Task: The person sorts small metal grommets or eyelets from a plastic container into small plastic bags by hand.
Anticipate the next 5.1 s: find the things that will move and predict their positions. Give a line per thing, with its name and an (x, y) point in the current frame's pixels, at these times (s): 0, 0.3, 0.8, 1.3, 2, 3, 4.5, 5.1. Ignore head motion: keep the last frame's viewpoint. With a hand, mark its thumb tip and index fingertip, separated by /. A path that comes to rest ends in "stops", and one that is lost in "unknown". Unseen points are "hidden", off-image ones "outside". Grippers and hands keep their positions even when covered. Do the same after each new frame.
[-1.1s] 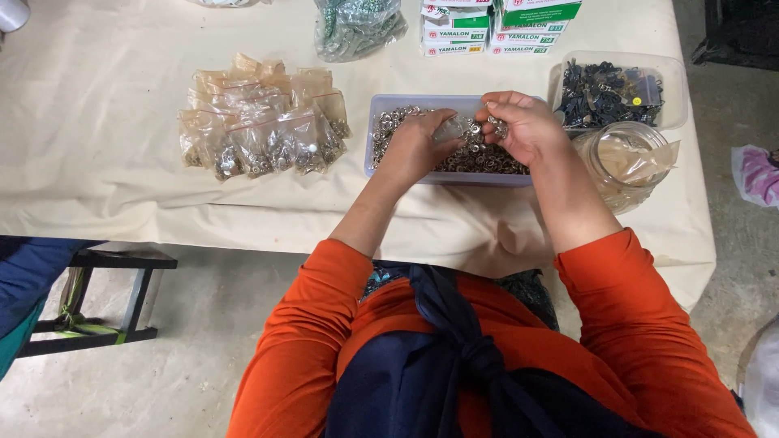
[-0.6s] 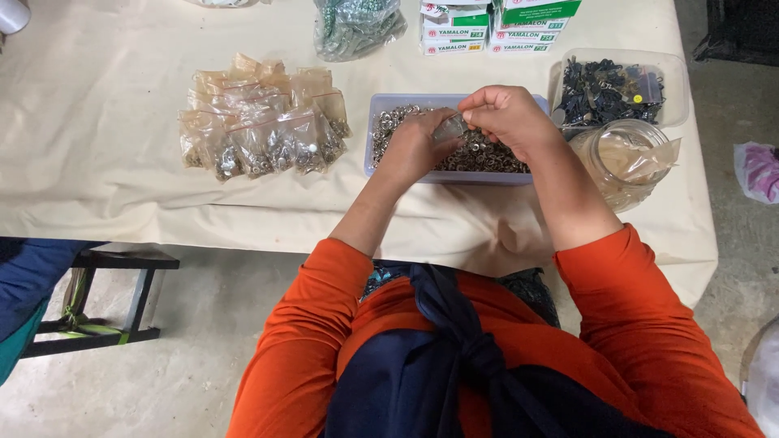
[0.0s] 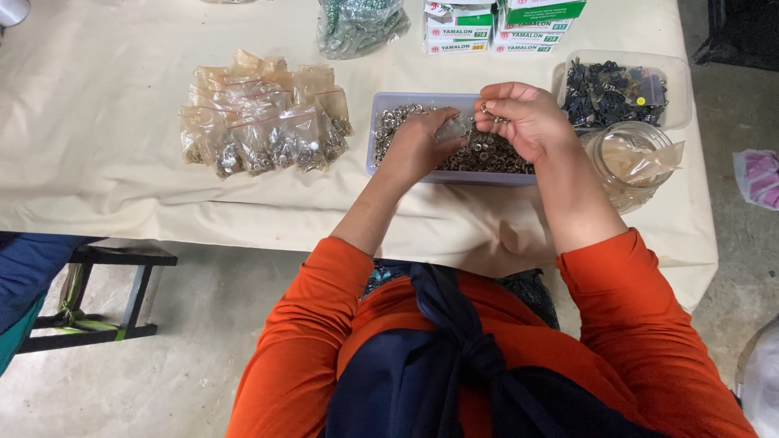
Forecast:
handful of silver metal eyelets: (493, 117) (471, 120) (485, 124) (474, 121) (484, 115) (473, 115) stops
right hand: (487, 107)/(483, 93) (467, 112)/(468, 107) (471, 109)/(472, 105) (476, 113)/(465, 106) (480, 107)/(476, 99) (473, 112)/(462, 102) (480, 114)/(472, 90) (479, 123)/(463, 87)

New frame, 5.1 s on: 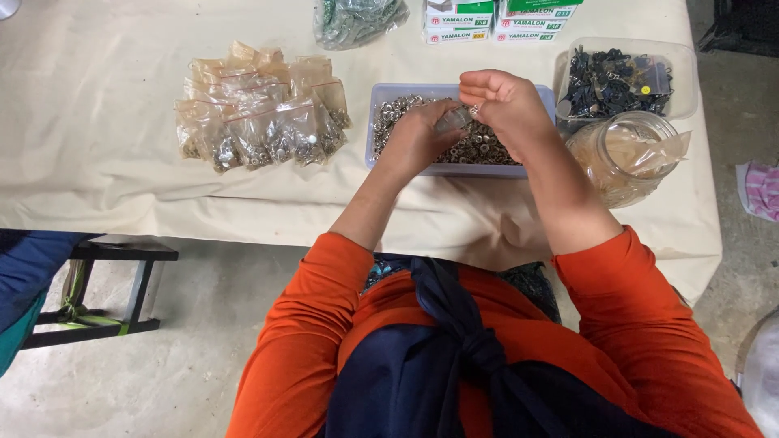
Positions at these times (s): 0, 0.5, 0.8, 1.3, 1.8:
handful of silver metal eyelets: (475, 109) (479, 116) (479, 134) (490, 115) (472, 110)
right hand: (479, 115)/(463, 77) (497, 125)/(483, 119) (479, 146)/(475, 140) (487, 111)/(490, 104) (471, 102)/(473, 97)

